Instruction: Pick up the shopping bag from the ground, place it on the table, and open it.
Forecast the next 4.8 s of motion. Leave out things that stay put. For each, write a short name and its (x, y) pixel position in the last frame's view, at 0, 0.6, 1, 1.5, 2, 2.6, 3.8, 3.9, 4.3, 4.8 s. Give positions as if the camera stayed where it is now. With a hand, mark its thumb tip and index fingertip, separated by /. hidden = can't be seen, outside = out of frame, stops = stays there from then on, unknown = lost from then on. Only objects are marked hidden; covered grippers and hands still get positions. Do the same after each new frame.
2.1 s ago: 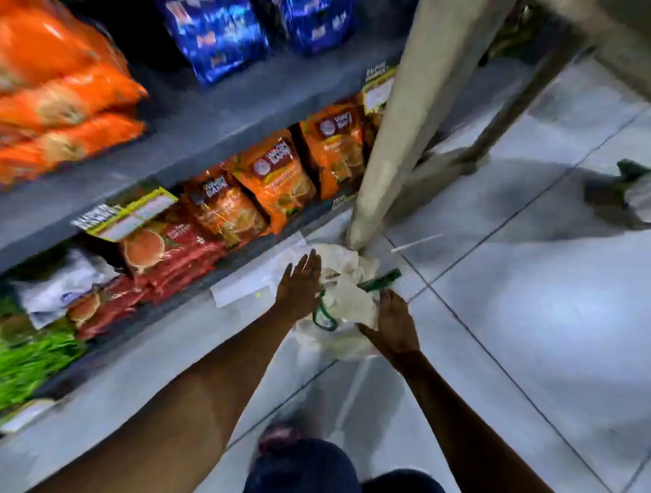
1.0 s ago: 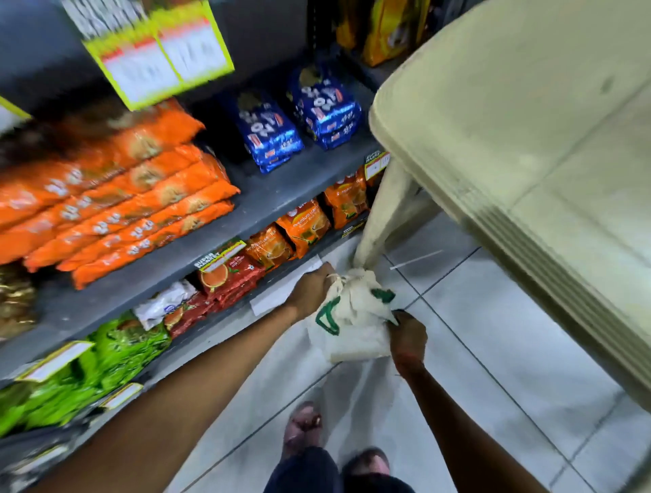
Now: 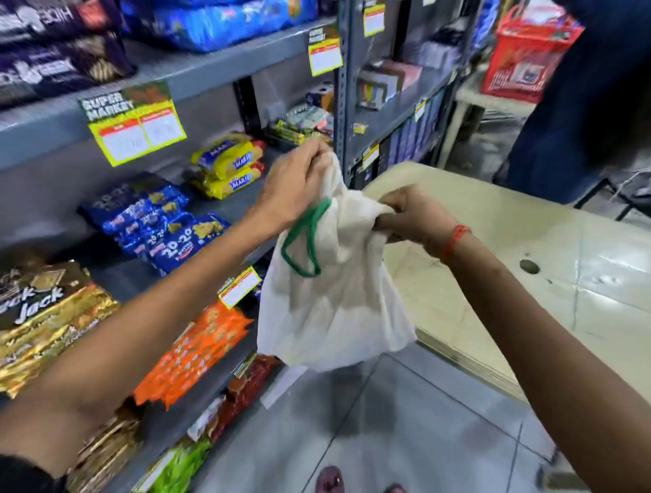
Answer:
white cloth bag with green handles: (334, 280) (406, 187) (400, 228) (392, 233) (393, 235) (394, 237) (397, 241) (397, 239) (396, 239) (401, 235)
left hand: (327, 152)/(327, 157) (392, 99)/(389, 105) (372, 213)/(370, 214) (381, 208)/(383, 199) (384, 232)/(384, 225) (399, 236)/(390, 237) (390, 217)/(391, 215) (371, 206)/(369, 210) (406, 231)/(400, 225) (404, 247)/(380, 248)
right hand: (377, 223)/(389, 227) (433, 165)/(437, 172) (442, 221)/(441, 221) (394, 217)/(402, 211) (437, 241)/(437, 237) (427, 234)/(429, 231) (428, 221)/(429, 224) (451, 221)/(452, 228) (408, 222)/(410, 219) (421, 243)/(429, 243)

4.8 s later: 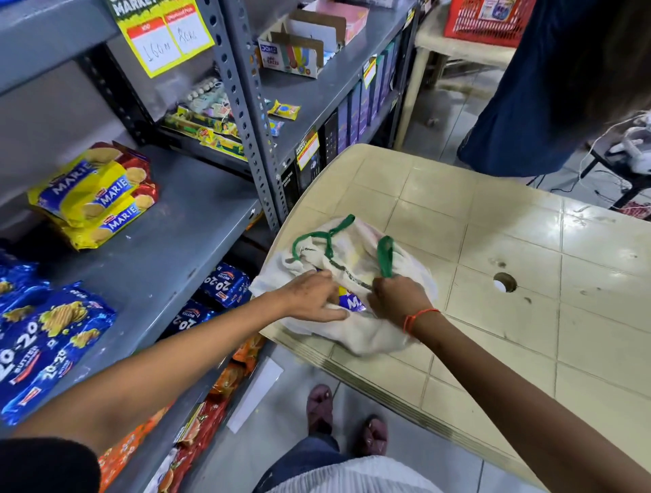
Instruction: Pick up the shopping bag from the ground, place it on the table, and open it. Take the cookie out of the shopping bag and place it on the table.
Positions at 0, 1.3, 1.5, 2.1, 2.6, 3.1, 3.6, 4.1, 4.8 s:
white cloth bag with green handles: (344, 287) (345, 297) (341, 283) (342, 291) (343, 293) (356, 301) (351, 297) (363, 299) (363, 299)
yellow Marie biscuit pack: (349, 300) (349, 300) (349, 300) (349, 300) (373, 287) (381, 304) (367, 292) (373, 269) (477, 302)
left hand: (348, 310)/(318, 307) (312, 268)/(336, 238) (299, 264)/(326, 210) (294, 318)/(314, 256) (361, 311)/(355, 276) (393, 300)/(371, 286) (378, 286)/(357, 268) (391, 245)/(352, 244) (470, 304)/(469, 297)
right hand: (371, 296)/(382, 289) (387, 276)/(399, 259) (383, 275)/(407, 236) (385, 315)/(413, 261) (398, 311)/(416, 274) (400, 318)/(402, 292) (405, 316)/(408, 294) (410, 275)/(400, 289) (484, 313)/(483, 305)

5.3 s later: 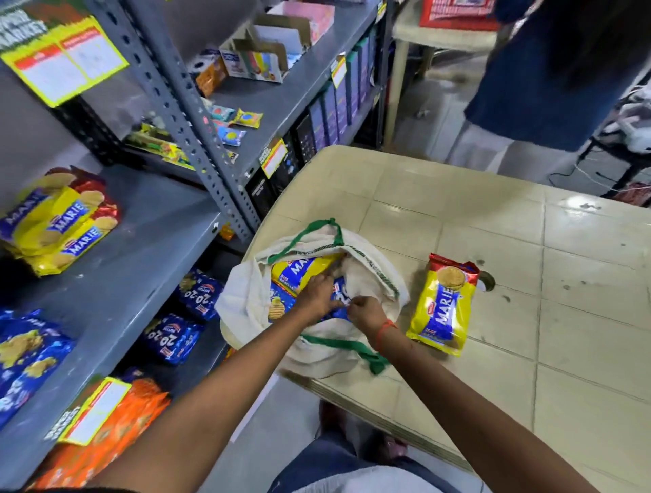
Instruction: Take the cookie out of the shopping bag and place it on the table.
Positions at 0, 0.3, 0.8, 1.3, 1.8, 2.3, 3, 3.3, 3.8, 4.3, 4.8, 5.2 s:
blue 20-20 cookie pack: (339, 297) (340, 298) (320, 283) (388, 289) (513, 321) (506, 326) stops
yellow Marie biscuit pack: (301, 271) (301, 271) (301, 271) (301, 271) (301, 271) (301, 271) (302, 273) (310, 270) (364, 300) (563, 326) (603, 358) (587, 365)
left hand: (340, 306)/(329, 282) (349, 310)/(330, 290) (323, 262)/(304, 268) (376, 304)/(372, 291) (495, 336)/(498, 319) (449, 297)/(448, 293) (294, 261)/(282, 271) (300, 252)/(289, 263) (360, 282)/(346, 299) (551, 333)/(541, 320) (616, 394)/(579, 345) (444, 294)/(440, 296)
right hand: (346, 305)/(343, 310) (348, 311)/(356, 316) (341, 282)/(331, 295) (399, 289)/(400, 283) (519, 333)/(527, 320) (469, 298)/(474, 286) (313, 280)/(311, 280) (323, 265)/(323, 265) (373, 292)/(369, 297) (581, 324)/(579, 328) (612, 359)/(627, 354) (469, 292)/(467, 280)

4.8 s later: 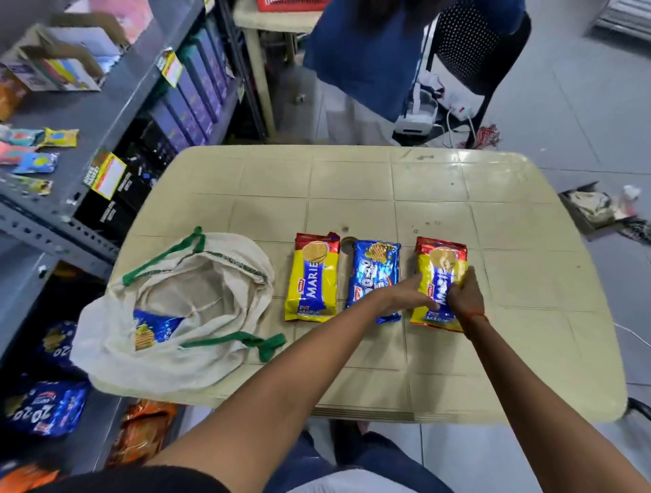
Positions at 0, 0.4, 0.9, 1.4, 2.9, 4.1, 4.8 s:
white cloth bag with green handles: (181, 310) (181, 310) (188, 311) (184, 313) (180, 295) stops
blue 20-20 cookie pack: (155, 328) (155, 328) (155, 328) (128, 342) (204, 285) (320, 362) (315, 352)
left hand: (444, 311)/(424, 278) (299, 271)/(299, 273) (145, 333)/(130, 333) (140, 327)/(113, 343) (119, 265)/(88, 252) (298, 350)/(299, 333) (300, 335)/(298, 338)
right hand: (447, 283)/(462, 273) (323, 262)/(323, 251) (172, 319)/(177, 309) (154, 341)/(167, 338) (233, 269)/(230, 273) (326, 361)/(336, 358) (324, 349)/(338, 344)

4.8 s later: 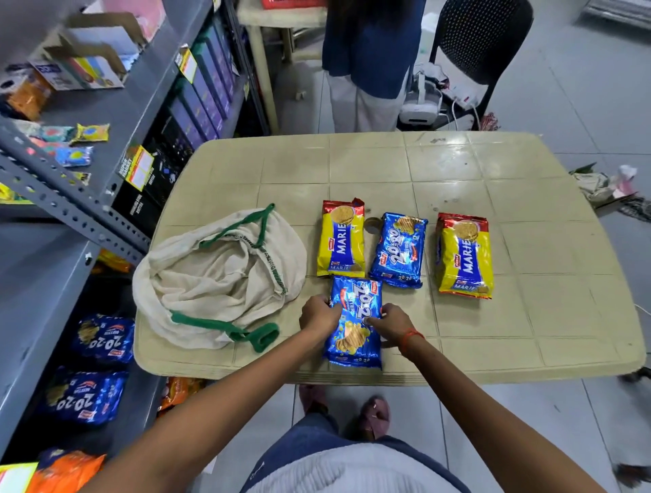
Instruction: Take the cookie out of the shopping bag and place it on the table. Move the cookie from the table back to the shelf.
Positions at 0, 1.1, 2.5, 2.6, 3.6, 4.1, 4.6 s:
blue 20-20 cookie pack: (399, 250) (399, 250) hidden hidden (410, 293) (339, 354) (63, 422)
yellow Marie biscuit pack: (465, 255) (466, 254) (346, 224) (345, 225) (346, 230) stops
blue 20-20 cookie pack: (355, 321) (409, 240) (407, 235) (407, 235) (407, 269) (331, 327) (35, 391)
left hand: (339, 306)/(337, 310) (404, 231)/(397, 218) (336, 236)/(322, 224) (340, 233)/(325, 222) (391, 276)/(384, 285) (293, 323)/(294, 335) outside
right hand: (363, 318)/(374, 315) (434, 244)/(447, 237) (354, 235)/(359, 226) (366, 225)/(375, 214) (417, 251)/(431, 257) unknown

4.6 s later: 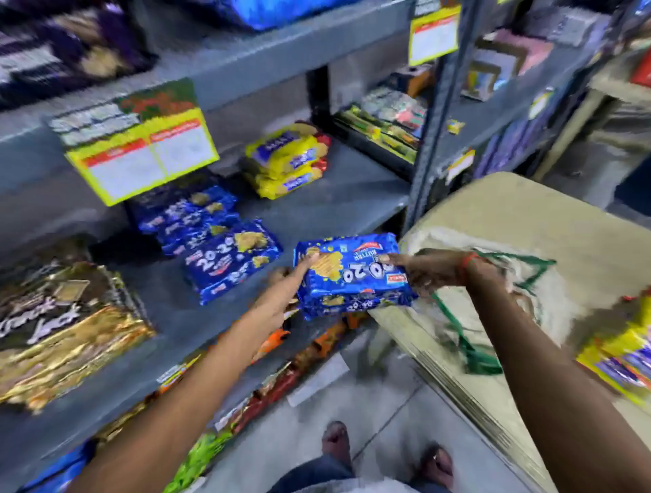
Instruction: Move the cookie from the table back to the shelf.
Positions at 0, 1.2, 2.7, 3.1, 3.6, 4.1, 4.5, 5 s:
yellow Marie biscuit pack: (616, 378) hidden (642, 374) (581, 313) (388, 230) (340, 206) (333, 208) (332, 208)
blue 20-20 cookie pack: (354, 301) (229, 255) stops
yellow Marie biscuit pack: (626, 351) hidden outside (597, 263) (381, 199) (327, 177) (321, 177) (320, 177)
blue 20-20 cookie pack: (351, 268) (220, 226) hidden (210, 236) stops
left hand: (320, 254)/(317, 266) (230, 227)/(180, 219) outside/(639, 347) (623, 273)/(577, 289) (369, 202)/(372, 218) (311, 174)/(313, 197) (304, 179)/(309, 199) (402, 235)/(397, 248)
right hand: (384, 265)/(400, 289) (279, 200)/(303, 224) outside (625, 215)/(608, 238) (407, 163)/(413, 183) (350, 146)/(362, 174) (348, 148)/(358, 176) (446, 208)/(455, 221)

